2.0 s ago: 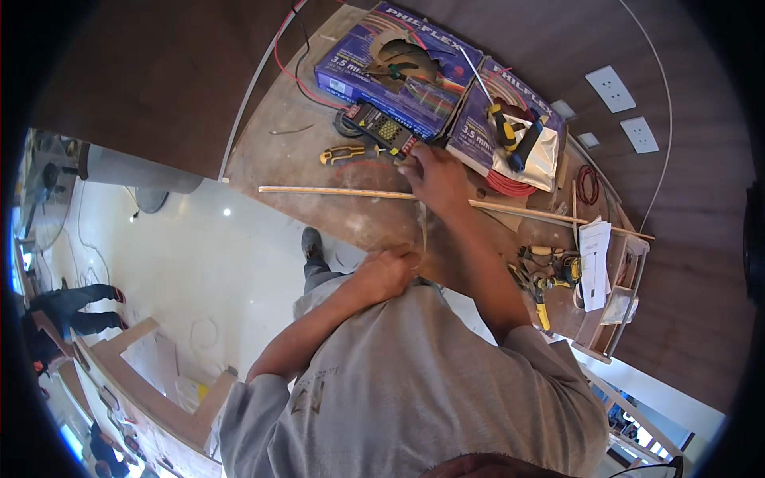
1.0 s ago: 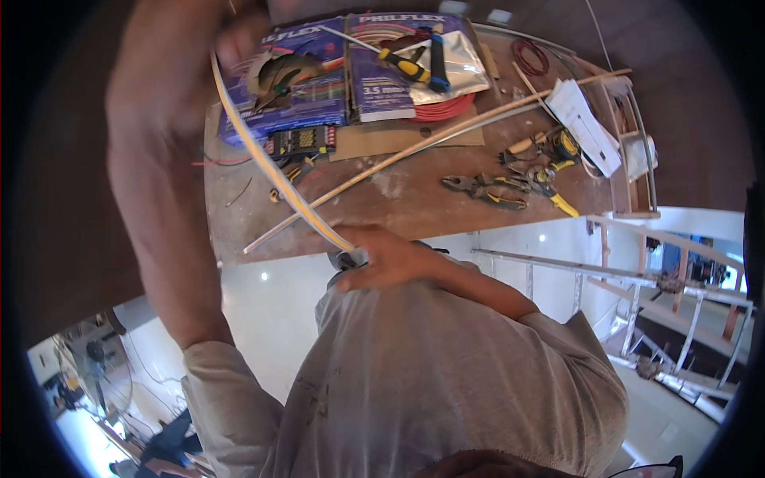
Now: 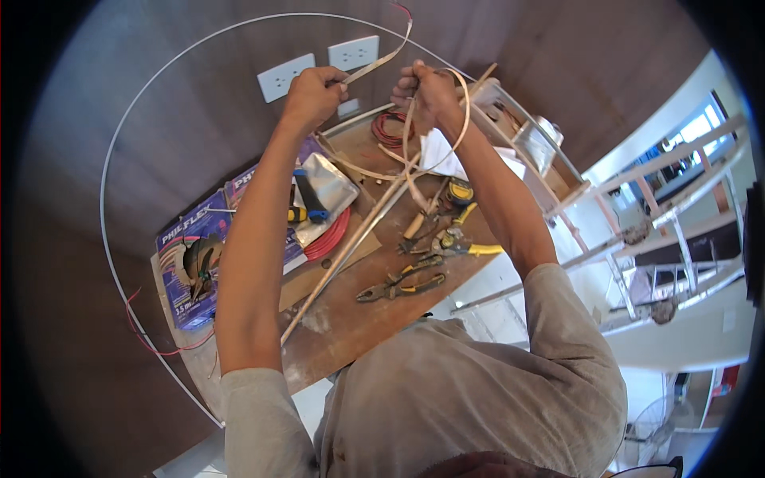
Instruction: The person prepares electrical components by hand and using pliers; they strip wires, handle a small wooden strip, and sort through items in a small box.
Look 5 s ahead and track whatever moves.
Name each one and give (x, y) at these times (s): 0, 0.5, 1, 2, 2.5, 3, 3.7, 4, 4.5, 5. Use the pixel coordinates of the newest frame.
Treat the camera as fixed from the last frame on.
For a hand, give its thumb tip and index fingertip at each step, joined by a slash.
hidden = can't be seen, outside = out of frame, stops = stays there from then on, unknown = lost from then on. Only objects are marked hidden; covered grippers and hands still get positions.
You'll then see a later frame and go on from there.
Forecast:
flexible LED strip with red leads: (409, 167) (391, 152) stops
long thin rigid wood-colored strip: (356, 237) (356, 237) (356, 237) (359, 266) (360, 261) (359, 259) (358, 259) (358, 259) (370, 250) (367, 254)
left hand: (345, 83)/(348, 75) (242, 324)/(234, 310) outside (238, 414)/(245, 405) (241, 402)/(247, 402) (240, 398)/(246, 398) (239, 397)/(248, 399) (242, 401)/(247, 397) (247, 416)/(250, 406) (271, 431)/(273, 423)
right hand: (420, 57)/(407, 67) (429, 137)/(426, 116) (335, 334)/(325, 325) (293, 347)/(277, 346) (292, 344)/(277, 342) (290, 344)/(276, 341) (289, 344)/(275, 341) (290, 342)/(278, 340) (295, 340)/(280, 337) (295, 348)/(273, 338)

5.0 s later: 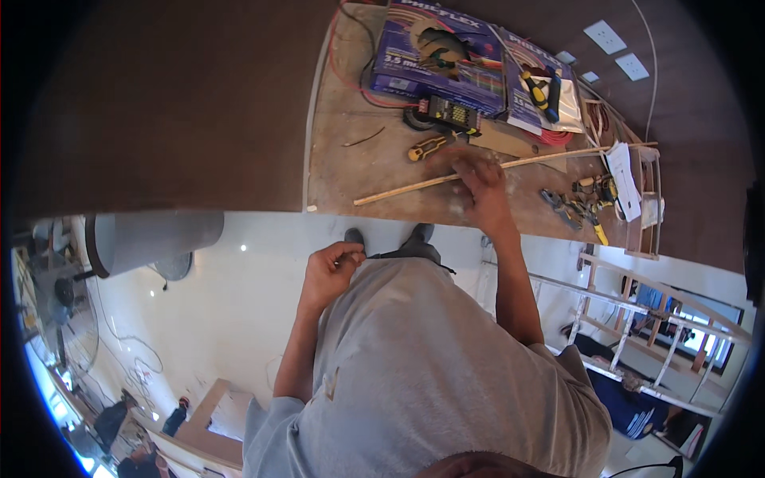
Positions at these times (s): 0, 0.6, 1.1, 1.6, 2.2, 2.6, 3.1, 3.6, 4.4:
long thin rigid wood-colored strip: (507, 165) (525, 145) stops
left hand: (352, 255)/(360, 246) (420, 159)/(422, 135) (422, 163)/(417, 160) (407, 160)/(399, 158) (461, 173)/(463, 153) (458, 171)/(455, 165) (468, 174)/(469, 157) (540, 188)/(550, 170) (629, 183)/(627, 185)
right hand: (461, 186)/(455, 163) (476, 203)/(475, 184) (492, 198)/(491, 181) (484, 219)/(485, 206) (578, 205)/(581, 197) (605, 183)/(605, 180) (614, 190)/(614, 185) (625, 181)/(623, 181) (641, 180)/(637, 170)

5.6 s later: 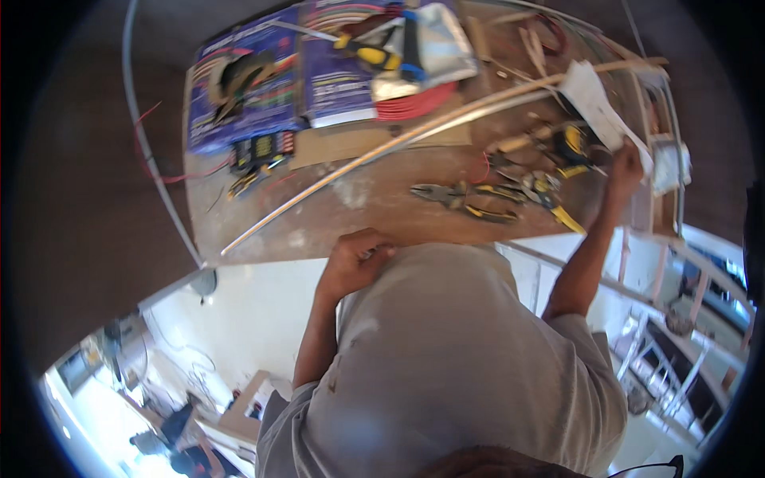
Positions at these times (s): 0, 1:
left hand: (390, 246)/(392, 241) (221, 196)/(218, 191)
right hand: (623, 139)/(623, 136) (535, 131)/(545, 109)

